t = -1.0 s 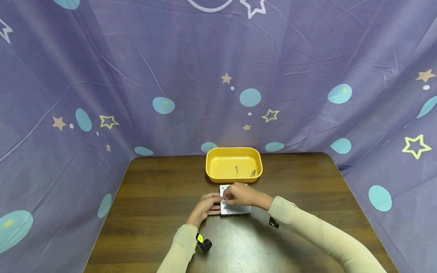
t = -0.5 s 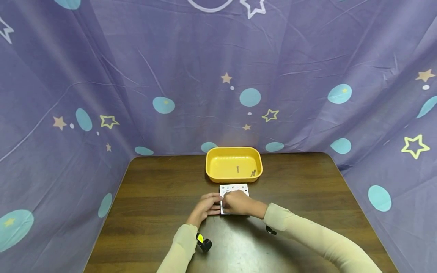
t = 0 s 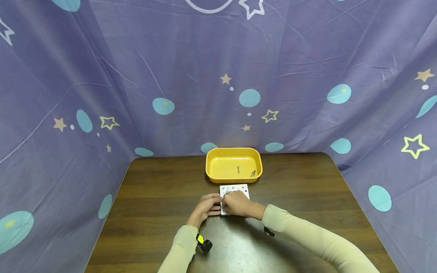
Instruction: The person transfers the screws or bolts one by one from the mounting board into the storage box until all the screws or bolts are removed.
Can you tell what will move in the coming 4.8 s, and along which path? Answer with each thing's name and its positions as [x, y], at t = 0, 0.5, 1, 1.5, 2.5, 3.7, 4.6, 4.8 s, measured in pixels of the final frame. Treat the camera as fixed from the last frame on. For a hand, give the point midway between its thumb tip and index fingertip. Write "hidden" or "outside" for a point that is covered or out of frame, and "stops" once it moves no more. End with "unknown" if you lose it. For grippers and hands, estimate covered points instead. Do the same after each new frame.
small metal screw: hidden hidden hidden hidden [229, 189] [246, 166] stops
right hand: [221, 210] [223, 210] [221, 209] [220, 209] [225, 186] [241, 165] stops

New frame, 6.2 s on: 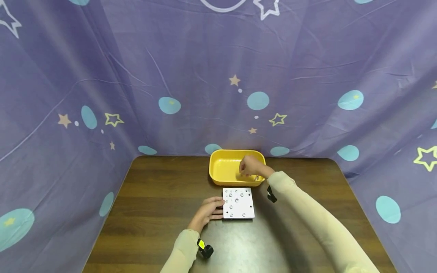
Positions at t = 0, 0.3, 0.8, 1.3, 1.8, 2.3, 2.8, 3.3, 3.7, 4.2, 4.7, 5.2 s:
small metal screw: [236, 190] [236, 190] [236, 190] [236, 190] [236, 190] [236, 190] [236, 190] [236, 190] [236, 191] [236, 191] [237, 189] [241, 183]
right hand: [237, 173] [233, 180] [231, 190] [232, 194] [232, 193] [233, 193] [232, 192] [232, 192] [231, 193] [233, 191] [234, 188] [237, 182]

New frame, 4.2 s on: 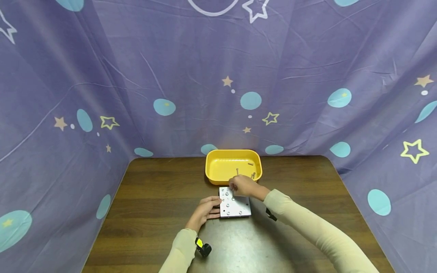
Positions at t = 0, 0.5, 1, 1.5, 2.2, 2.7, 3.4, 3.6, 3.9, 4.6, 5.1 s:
small metal screw: [232, 190] [233, 187] [237, 182] [241, 170] [246, 164] [246, 166] hidden hidden hidden hidden hidden
right hand: [229, 190] [229, 186] [233, 181] [236, 168] [240, 161] [242, 164] [241, 166] [241, 167] [242, 168] [239, 167] [226, 178]

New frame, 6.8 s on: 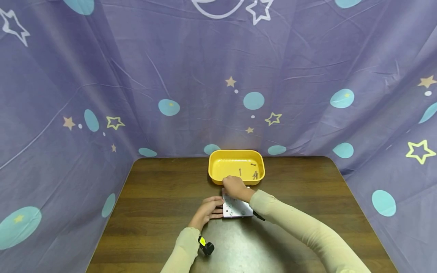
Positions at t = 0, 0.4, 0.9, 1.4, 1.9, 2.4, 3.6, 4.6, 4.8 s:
small metal screw: [226, 190] [226, 190] [226, 190] [226, 189] [227, 185] [239, 173] [249, 167] hidden hidden
right hand: [221, 189] [221, 190] [221, 190] [223, 190] [226, 183] [235, 170] [245, 166] stops

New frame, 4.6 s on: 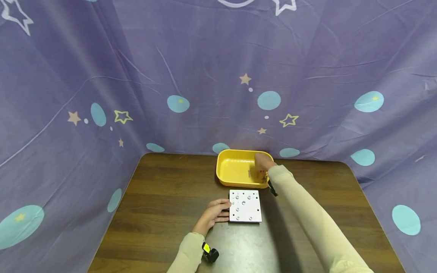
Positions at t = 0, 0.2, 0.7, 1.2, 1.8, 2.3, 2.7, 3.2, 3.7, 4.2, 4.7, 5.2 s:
right hand: [255, 169] [256, 169] [256, 166] [244, 172] [229, 190] [229, 203] stops

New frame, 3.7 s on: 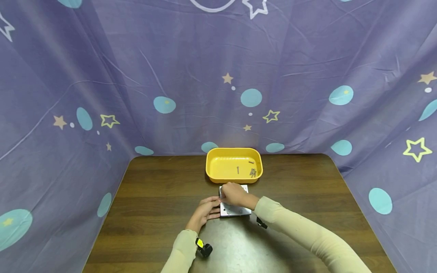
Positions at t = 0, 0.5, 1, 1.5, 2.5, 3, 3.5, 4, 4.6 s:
small metal screw: [223, 198] [223, 198] [223, 198] [223, 198] [223, 198] [223, 197] [223, 196] [224, 193] [232, 179]
right hand: [219, 199] [218, 200] [219, 200] [220, 199] [217, 200] [218, 199] [218, 198] [221, 193] [228, 178]

